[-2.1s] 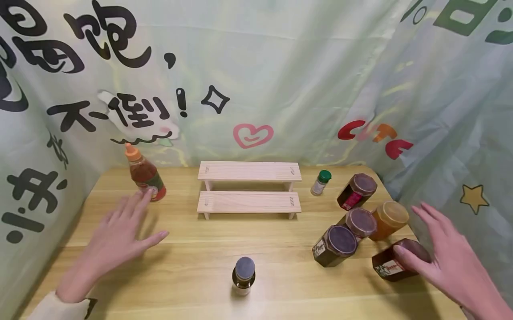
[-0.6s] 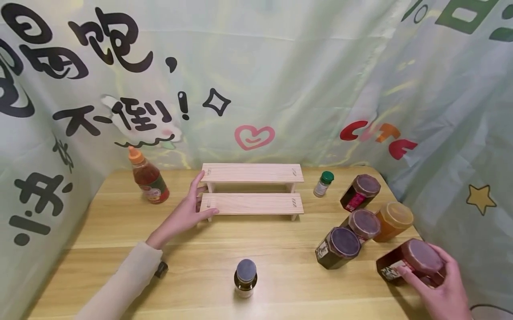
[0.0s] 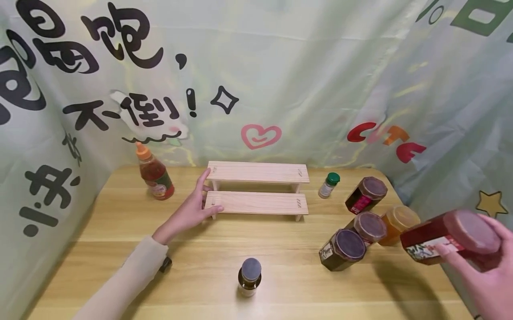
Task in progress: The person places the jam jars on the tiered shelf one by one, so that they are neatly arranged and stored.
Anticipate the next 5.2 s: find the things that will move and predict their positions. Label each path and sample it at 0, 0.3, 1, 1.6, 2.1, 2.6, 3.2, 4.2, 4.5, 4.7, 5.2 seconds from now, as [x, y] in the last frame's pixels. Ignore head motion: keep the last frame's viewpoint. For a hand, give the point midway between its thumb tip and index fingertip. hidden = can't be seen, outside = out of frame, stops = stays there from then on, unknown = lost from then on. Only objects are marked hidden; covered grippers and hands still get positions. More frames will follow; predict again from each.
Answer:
red jam jar with white label: [447, 237] [425, 209] [321, 157] [260, 153] [241, 156] stops
right hand: [465, 233] [440, 200] [329, 147] [263, 143] [243, 146] [240, 148] [252, 141] [348, 196] [354, 226] [355, 237] [356, 249]

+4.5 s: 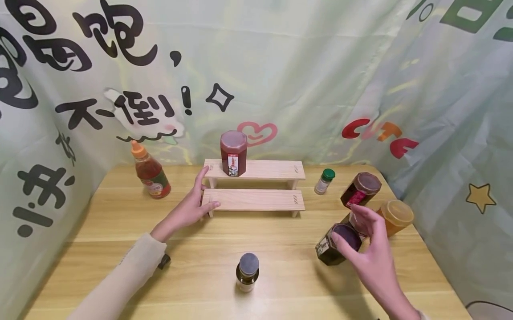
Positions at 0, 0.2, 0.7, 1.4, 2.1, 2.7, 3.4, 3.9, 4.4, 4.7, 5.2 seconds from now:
dark purple jam jar with white label: [335, 244] [335, 244] [335, 244] [339, 244] [327, 240] [319, 190] [284, 158] [274, 154] stops
right hand: [350, 221] [350, 232] [351, 244] [347, 241] [337, 235] [327, 183] [291, 151] [281, 147] [280, 148] [285, 145] [312, 149]

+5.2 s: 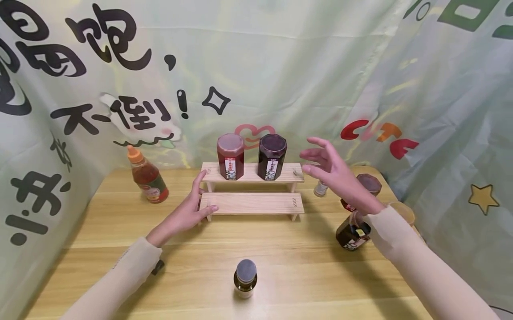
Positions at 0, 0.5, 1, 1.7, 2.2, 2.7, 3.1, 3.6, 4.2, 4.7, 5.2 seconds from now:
brown jam jar with white label: [353, 233] [353, 233] [353, 233] [361, 231] [359, 233] [345, 232] [322, 219] [283, 205] [242, 197] [225, 194] [219, 191]
right hand: [310, 151] [354, 171] [371, 203] [366, 224] [364, 226] [351, 224] [327, 212] [286, 201] [245, 194] [226, 190] [220, 188]

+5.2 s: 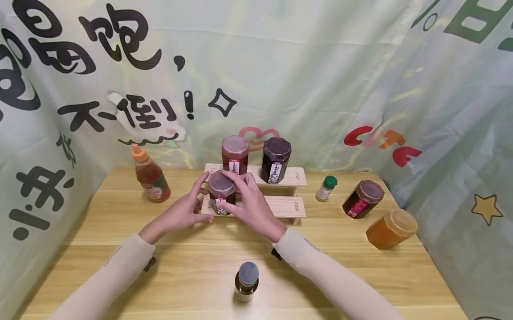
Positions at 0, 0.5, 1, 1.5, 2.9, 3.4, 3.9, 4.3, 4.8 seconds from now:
right hand: [223, 189] [230, 191] [251, 190] [290, 192] [417, 216] [405, 224] [403, 224] [406, 226] [401, 229]

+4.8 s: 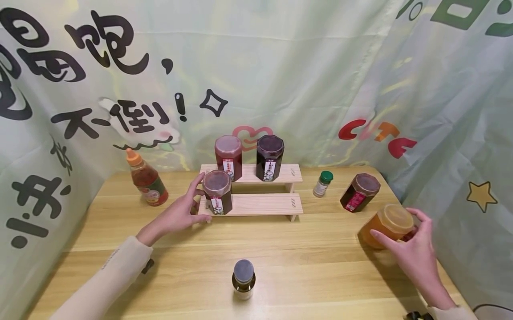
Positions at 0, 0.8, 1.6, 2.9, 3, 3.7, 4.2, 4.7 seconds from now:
orange jam jar: [386, 227] [364, 222] [321, 203] [255, 196] [254, 195] [250, 190] stops
right hand: [398, 221] [372, 217] [328, 200] [258, 194] [257, 194] [258, 190] stops

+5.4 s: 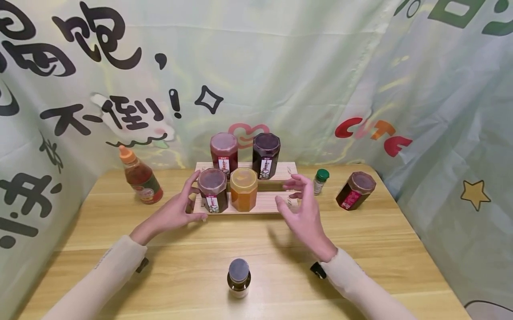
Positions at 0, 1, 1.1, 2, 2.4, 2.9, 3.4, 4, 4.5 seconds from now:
dark jam jar with pink label: [356, 190] [356, 190] [356, 190] [357, 191] [357, 191] [352, 198] [338, 203] [318, 201] [298, 197]
right hand: [289, 187] [369, 173] [374, 173] [367, 183] [366, 183] [361, 190] [344, 196] [324, 194] [302, 191]

